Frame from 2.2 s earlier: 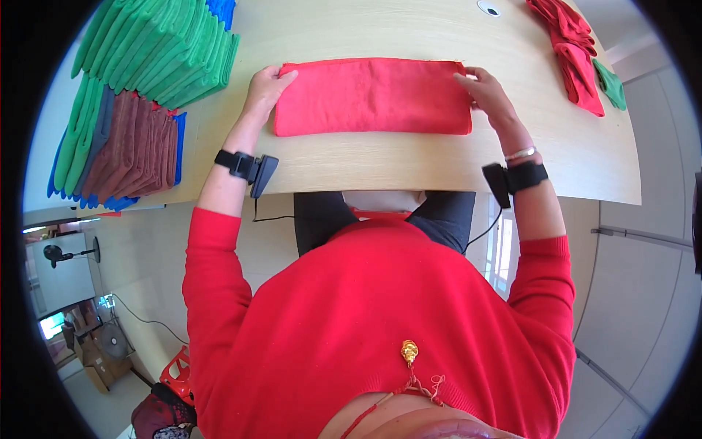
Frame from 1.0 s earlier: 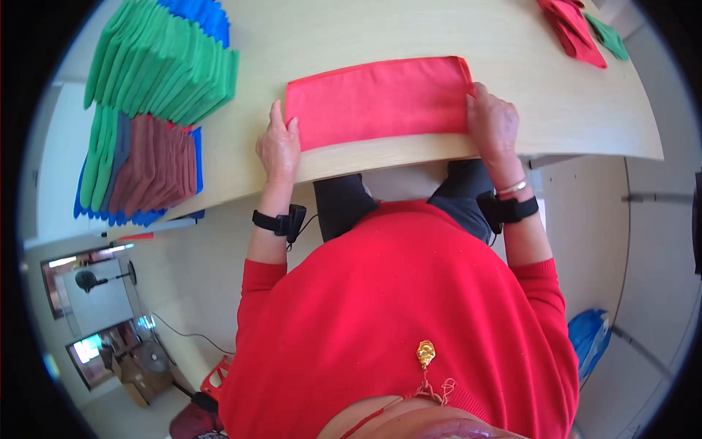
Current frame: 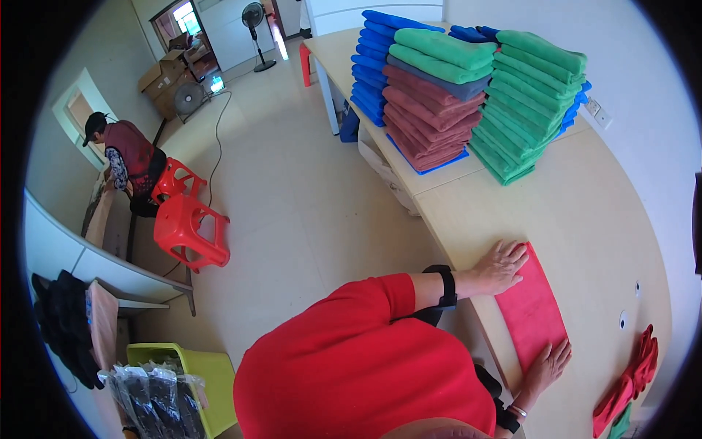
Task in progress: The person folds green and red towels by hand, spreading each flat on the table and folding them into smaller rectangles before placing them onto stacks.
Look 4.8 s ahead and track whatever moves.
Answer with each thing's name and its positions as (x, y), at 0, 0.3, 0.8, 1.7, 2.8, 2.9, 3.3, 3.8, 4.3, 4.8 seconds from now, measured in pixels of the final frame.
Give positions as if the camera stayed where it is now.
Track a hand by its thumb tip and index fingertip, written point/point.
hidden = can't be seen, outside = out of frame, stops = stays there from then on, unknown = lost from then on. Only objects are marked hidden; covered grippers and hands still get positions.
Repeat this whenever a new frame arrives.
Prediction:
red towel: (531, 311) (533, 316) (526, 314) (531, 298) (539, 344) (541, 342) (544, 321) (541, 320) (529, 304) (533, 289)
left hand: (520, 280)/(526, 254) (519, 263)/(523, 250) (508, 265)/(507, 253) (553, 266)/(557, 260) (563, 341)/(555, 336) (560, 330)/(555, 325) (532, 331)/(551, 317) (534, 344)/(551, 319) (521, 325)/(538, 300) (531, 319)/(543, 290)
right hand: (549, 345)/(567, 340) (551, 362)/(566, 353) (535, 303)/(557, 300) (526, 290)/(544, 280) (495, 346)/(509, 336) (494, 351)/(504, 339) (532, 316)/(542, 303) (551, 329)/(567, 318) (539, 305)/(558, 291) (535, 303)/(552, 287)

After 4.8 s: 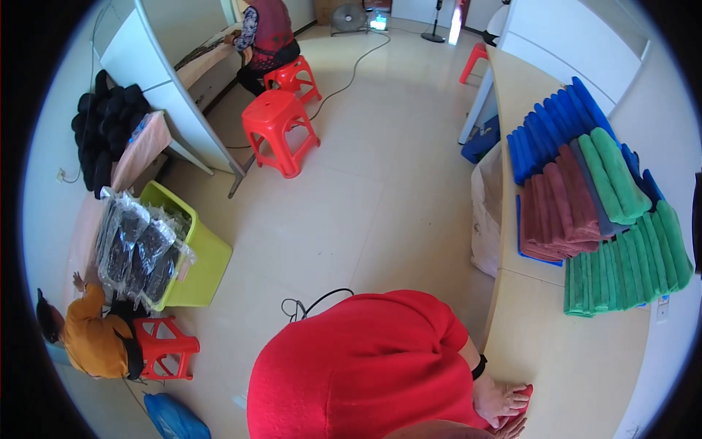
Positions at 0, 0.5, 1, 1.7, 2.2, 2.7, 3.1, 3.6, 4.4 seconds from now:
red towel: (513, 406) (503, 410) (495, 415) (494, 409) (493, 408) (657, 153) (621, 159) (617, 142) (623, 155)
left hand: (492, 426)/(519, 413) (487, 431)/(519, 414) (486, 430)/(517, 416) (509, 393)/(519, 377) (519, 404)/(522, 397) (667, 116)/(666, 121) (620, 130)/(619, 132) (595, 119)/(593, 128) (513, 341)/(509, 341)
right hand: (505, 417)/(526, 415) (505, 416)/(524, 416) (506, 420)/(522, 419) (506, 415)/(524, 415) (498, 424)/(515, 422) (493, 426)/(509, 424) (492, 425)/(507, 422) (489, 422)/(503, 417) outside

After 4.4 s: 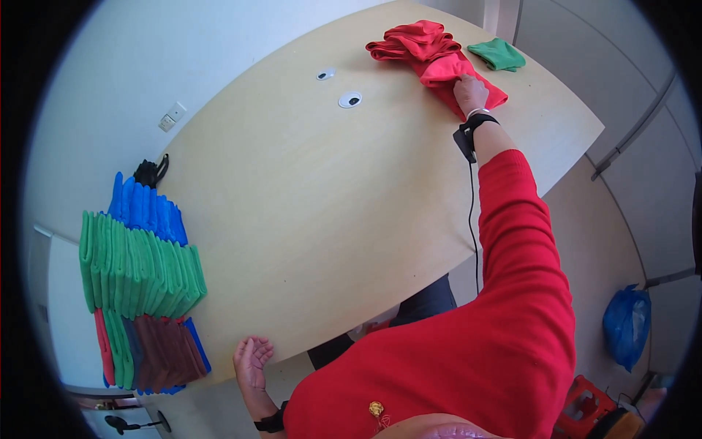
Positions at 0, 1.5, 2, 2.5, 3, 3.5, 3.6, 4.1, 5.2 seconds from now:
red towel: (448, 75) (264, 228) (252, 241) (293, 289) (299, 246) stops
left hand: (248, 339)/(253, 338) (156, 223)/(156, 215) (212, 282)/(209, 275) (259, 351)/(255, 344) (235, 251)/(236, 254) (234, 251)/(235, 253) (232, 250)/(233, 253) (255, 251)/(245, 242) (298, 245)/(280, 225)
right hand: (453, 82)/(456, 78) (286, 95)/(283, 93) (349, 213)/(345, 209) (386, 292)/(385, 288) (332, 186)/(334, 183) (336, 185)/(337, 182) (334, 181)/(336, 179) (298, 228)/(290, 205) (297, 239)/(290, 213)

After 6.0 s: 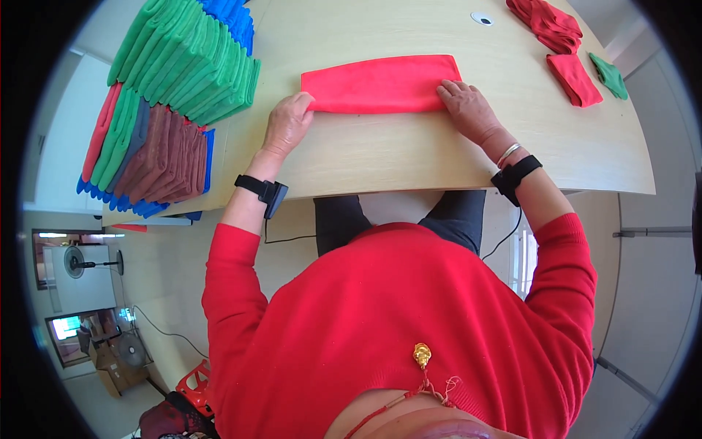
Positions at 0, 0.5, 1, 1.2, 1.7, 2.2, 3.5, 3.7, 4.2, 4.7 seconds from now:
red towel: (381, 86) (374, 106) (380, 114) (375, 114) (376, 114) (383, 110) (377, 115) (377, 112) (380, 110) (414, 114)
left hand: (309, 111)/(311, 96) (288, 87)/(289, 85) (360, 109)/(353, 89) (349, 118)/(341, 92) (351, 110)/(342, 82) (326, 118)/(319, 94) (312, 110)/(317, 104) (304, 103)/(313, 96) (334, 74)/(338, 65) (414, 75)/(412, 75)
right hand: (445, 103)/(442, 86) (464, 65)/(461, 65) (388, 96)/(387, 74) (384, 109)/(383, 81) (391, 106)/(394, 78) (428, 104)/(435, 80) (372, 99)/(387, 75) (366, 103)/(381, 77) (364, 103)/(376, 78) (374, 178)/(375, 143)

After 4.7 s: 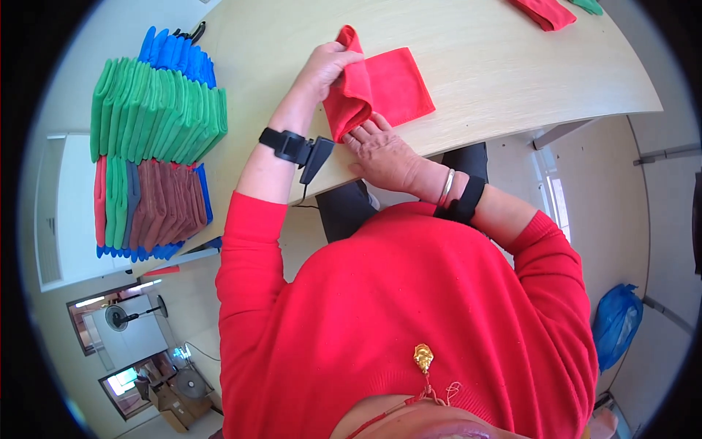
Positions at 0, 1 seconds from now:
left hand: (360, 52)/(360, 52) (343, 67)/(344, 61)

